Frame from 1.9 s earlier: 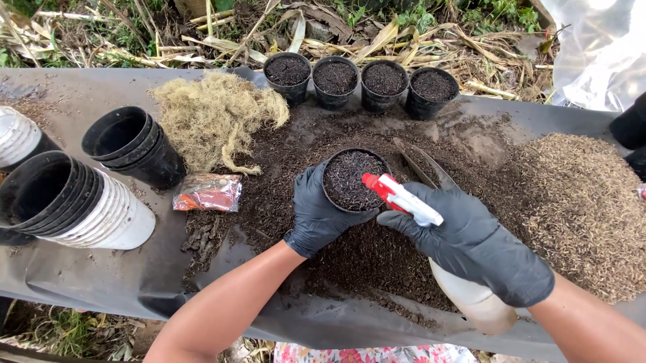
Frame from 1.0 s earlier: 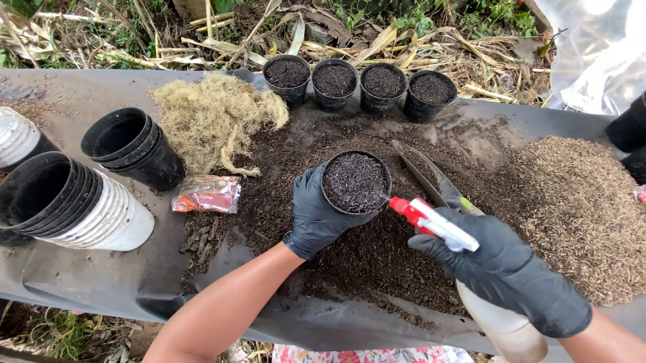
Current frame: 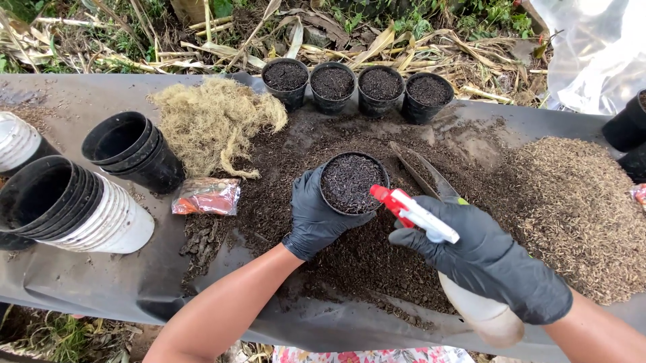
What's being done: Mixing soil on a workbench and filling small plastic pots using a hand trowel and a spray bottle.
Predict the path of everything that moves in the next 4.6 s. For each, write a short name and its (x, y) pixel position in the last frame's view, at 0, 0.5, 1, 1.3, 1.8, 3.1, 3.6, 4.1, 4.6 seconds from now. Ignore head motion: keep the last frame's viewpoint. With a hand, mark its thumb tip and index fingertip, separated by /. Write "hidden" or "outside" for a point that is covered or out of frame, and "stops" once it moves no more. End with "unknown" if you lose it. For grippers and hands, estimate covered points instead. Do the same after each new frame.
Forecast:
small black pot filled with soil: (353, 186) (351, 188) (351, 188) (350, 188) (329, 175) (413, 63) (415, 62) (405, 67) (405, 65)
white spray bottle with red trigger: (467, 287) (587, 191) (518, 121) (516, 133) (520, 127) stops
left hand: (371, 212)/(335, 164) (370, 214)/(330, 163) (371, 215)/(336, 162) (371, 213)/(339, 161) (358, 201)/(315, 155) (344, 185)/(315, 144) stops
right hand: (418, 221)/(406, 200) (610, 101)/(566, 72) (542, 61)/(544, 60) (537, 70)/(532, 66) (498, 139)/(574, 107) (388, 78)/(420, 40) (387, 76)/(433, 23) (387, 85)/(420, 21) (384, 79)/(424, 16)

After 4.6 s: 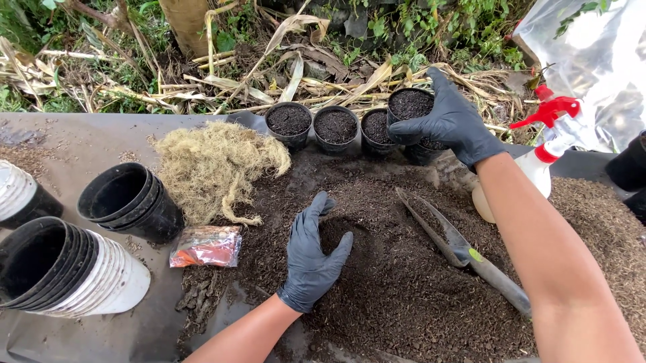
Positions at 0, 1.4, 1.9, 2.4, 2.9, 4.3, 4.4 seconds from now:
hand trowel with grey and green handle: (463, 249) (463, 249) (459, 244) (490, 245) (511, 259) (457, 337) (451, 315)
left hand: (348, 233)/(321, 195) (342, 219)/(330, 191) (333, 220)/(326, 200) (330, 221)/(324, 202) (348, 219)/(328, 202) (330, 208)/(343, 192) (324, 205)/(339, 190)
right hand: (390, 127)/(428, 66) (476, 251)/(482, 235) (475, 270)/(479, 265) (504, 270)/(518, 253) (507, 298)/(520, 287) (485, 327)/(451, 314) (480, 307)/(446, 293)

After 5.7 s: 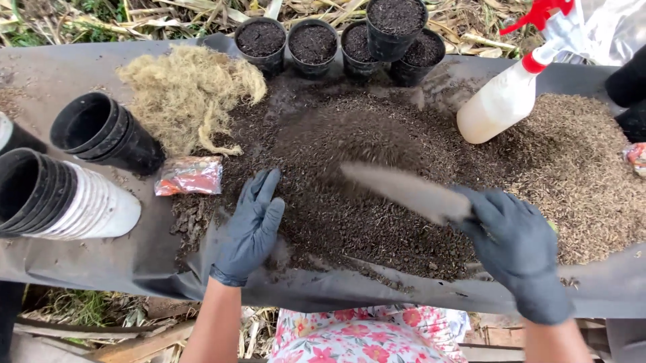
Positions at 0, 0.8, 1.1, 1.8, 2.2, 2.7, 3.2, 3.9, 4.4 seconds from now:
hand trowel with grey and green handle: (459, 208) (456, 242) (444, 190) (378, 230) (486, 191) (544, 223) (488, 206) (414, 110) (472, 125)
left hand: (279, 204)/(275, 170) (280, 212)/(261, 174) (279, 210)/(257, 172) (274, 212)/(253, 174) (287, 211)/(255, 178) (309, 222)/(263, 180) (306, 220)/(268, 178) (325, 103)/(329, 94) (327, 134)/(334, 117)
right hand: (457, 219)/(457, 190) (477, 220)/(455, 215) (453, 177)/(443, 171) (389, 225)/(385, 215) (471, 201)/(486, 208) (527, 248)/(550, 244) (479, 232)/(488, 225) (424, 134)/(427, 131) (482, 128)/(491, 128)

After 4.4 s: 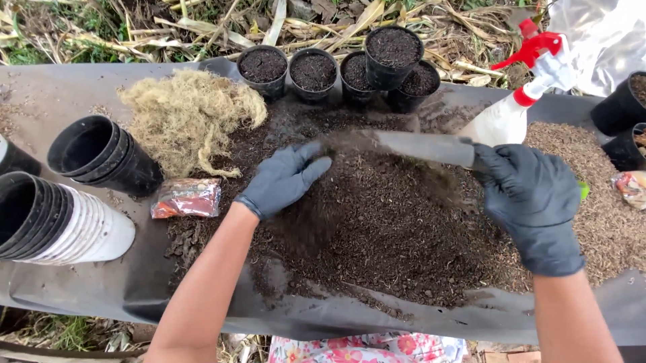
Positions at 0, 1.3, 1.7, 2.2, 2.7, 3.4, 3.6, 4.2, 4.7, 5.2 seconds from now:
hand trowel with grey and green handle: (468, 154) (441, 136) (376, 135) (419, 186) (506, 179) (428, 151) (412, 127) (367, 140) (419, 130) (448, 151)
left hand: (327, 161)/(334, 143) (281, 148)/(281, 131) (270, 155)/(285, 133) (319, 191)/(323, 154) (301, 186)/(312, 170) (261, 150)/(258, 127) (260, 148)/(259, 126) (255, 141)/(258, 124) (256, 144)/(263, 128) (260, 148)/(266, 132)
right hand: (478, 157)/(487, 158) (446, 152)/(443, 139) (399, 157)/(375, 136) (452, 176)/(422, 163) (505, 197)/(505, 179) (438, 175)/(436, 157) (427, 150)/(418, 129) (383, 156)/(368, 136) (427, 147)/(422, 135) (445, 168)/(453, 161)

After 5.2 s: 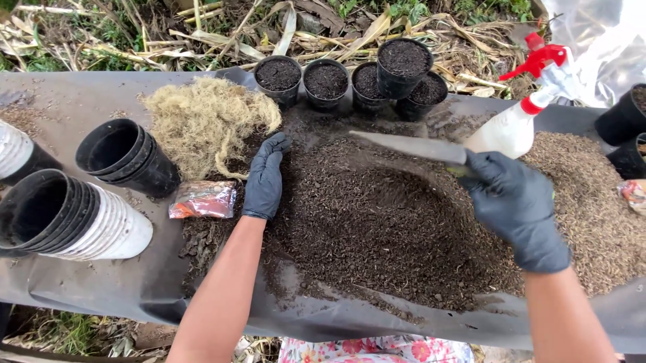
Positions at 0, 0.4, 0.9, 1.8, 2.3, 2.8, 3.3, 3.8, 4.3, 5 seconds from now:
hand trowel with grey and green handle: (460, 156) (449, 208) (456, 283) (427, 304) (401, 271) (465, 218) (498, 226) (496, 224) (497, 226) (478, 218)
left hand: (277, 152)/(283, 136) (298, 154)/(311, 141) (307, 165)/(311, 149) (304, 162)/(311, 155) (304, 162)/(312, 157) (303, 163)/(312, 158) (317, 194)/(269, 163) (385, 173)/(384, 151) (406, 232)/(405, 207) (317, 192)/(323, 158)
right hand: (458, 172)/(465, 166) (470, 208)/(476, 198) (466, 301)/(457, 281) (440, 313)/(438, 293) (424, 276)/(406, 258) (468, 226)/(476, 209) (493, 245)/(505, 229) (494, 240)/(500, 226) (493, 241)/(498, 224) (472, 240)/(490, 225)

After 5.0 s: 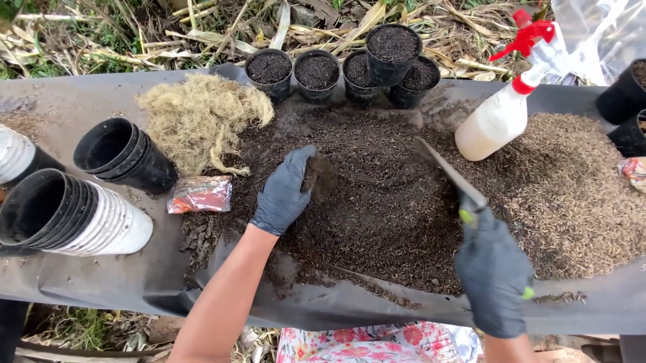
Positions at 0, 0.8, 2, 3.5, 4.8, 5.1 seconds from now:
hand trowel with grey and green handle: (473, 202) (407, 134) (454, 203) (478, 194) (471, 187) (451, 221)
left hand: (311, 182)/(315, 148) (276, 161)/(281, 129) (326, 189)/(323, 153) (320, 161)/(311, 144) (312, 157)/(312, 142) (312, 158)/(312, 142)
right hand: (467, 224)/(486, 209) (417, 154)/(414, 136) (462, 211)/(460, 192) (474, 208)/(479, 215) (479, 184)/(479, 189) (455, 229)/(454, 217)

